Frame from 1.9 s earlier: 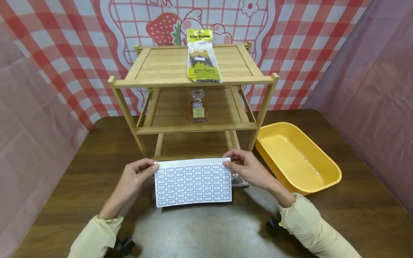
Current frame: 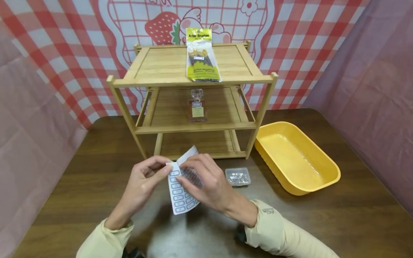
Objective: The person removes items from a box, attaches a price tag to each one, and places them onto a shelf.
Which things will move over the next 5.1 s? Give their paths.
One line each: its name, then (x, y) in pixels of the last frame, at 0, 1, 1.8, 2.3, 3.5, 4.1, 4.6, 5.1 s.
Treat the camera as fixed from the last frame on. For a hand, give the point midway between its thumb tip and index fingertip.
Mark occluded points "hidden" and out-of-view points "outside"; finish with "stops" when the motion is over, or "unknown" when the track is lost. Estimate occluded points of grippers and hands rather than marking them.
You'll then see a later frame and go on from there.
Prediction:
small price tag sticker: (175, 173) (177, 173) (175, 174) (176, 174) (175, 175) (195, 160) (207, 155) (210, 156)
left hand: (176, 166) (178, 167) (179, 166) (180, 166) (177, 168) (168, 167) (162, 170) (163, 174)
right hand: (184, 172) (185, 174) (185, 174) (186, 174) (187, 174) (206, 161) (218, 157) (221, 157)

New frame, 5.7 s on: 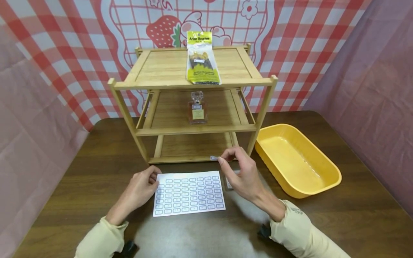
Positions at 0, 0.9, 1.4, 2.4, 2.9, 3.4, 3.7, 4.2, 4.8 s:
small price tag sticker: (214, 158) (216, 159) (215, 161) (208, 168) (210, 169) (213, 170) (217, 170) (222, 172) (227, 174)
left hand: (163, 178) (162, 178) (174, 171) (207, 167) (210, 168) (214, 168) (217, 169) (223, 170) (227, 171)
right hand: (225, 160) (226, 161) (225, 162) (218, 167) (219, 168) (223, 169) (226, 169) (231, 170) (236, 172)

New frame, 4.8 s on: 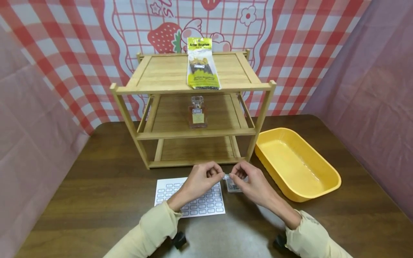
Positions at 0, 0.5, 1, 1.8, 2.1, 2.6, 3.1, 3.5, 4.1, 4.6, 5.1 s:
small price tag sticker: (226, 177) (230, 178) (233, 179) (236, 182) stops
left hand: (227, 174) (231, 176) (234, 177) (236, 180) stops
right hand: (235, 175) (239, 176) (242, 177) (244, 180) (244, 180) (244, 181) (244, 181) (244, 181) (246, 181) (246, 179) (244, 175)

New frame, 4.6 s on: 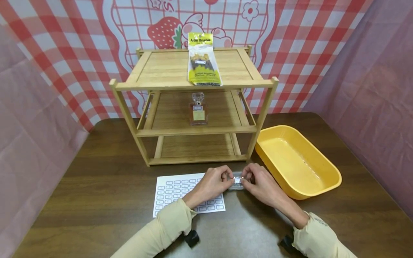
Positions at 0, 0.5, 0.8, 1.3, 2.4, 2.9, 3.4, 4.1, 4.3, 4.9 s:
small price tag sticker: (237, 181) (237, 180) (238, 181) (237, 180) (237, 180) (234, 179) (228, 176) (224, 172) (223, 171) (219, 167)
small clear plastic box of pins: (238, 181) (238, 181) (238, 181) (238, 180) (238, 180) (235, 179) (230, 176) (225, 172) (225, 170) (221, 167)
left hand: (237, 179) (237, 179) (236, 178) (236, 178) (234, 178) (231, 176) (226, 174) (213, 171) (206, 167) (179, 157)
right hand: (246, 177) (244, 173) (246, 175) (248, 177) (245, 179) (244, 178) (239, 176) (235, 172) (234, 171) (230, 167)

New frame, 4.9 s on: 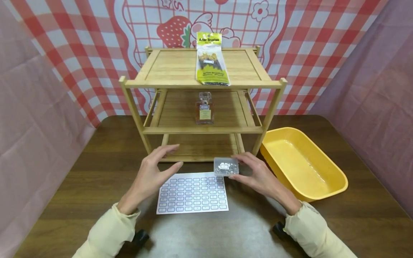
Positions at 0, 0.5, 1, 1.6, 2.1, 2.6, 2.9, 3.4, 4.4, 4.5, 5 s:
small price tag sticker: (224, 167) (222, 164) (220, 162) (219, 161) (218, 160) (215, 158) (213, 156) (210, 152) (205, 148) stops
small clear plastic box of pins: (226, 167) (224, 165) (222, 163) (220, 162) (219, 160) (217, 159) (215, 156) (212, 153) (206, 148) stops
left hand: (185, 155) (161, 143) (141, 132) (140, 127) (144, 125) stops
right hand: (235, 167) (232, 165) (230, 163) (228, 162) (228, 160) (225, 159) (223, 157) (220, 153) (214, 147) stops

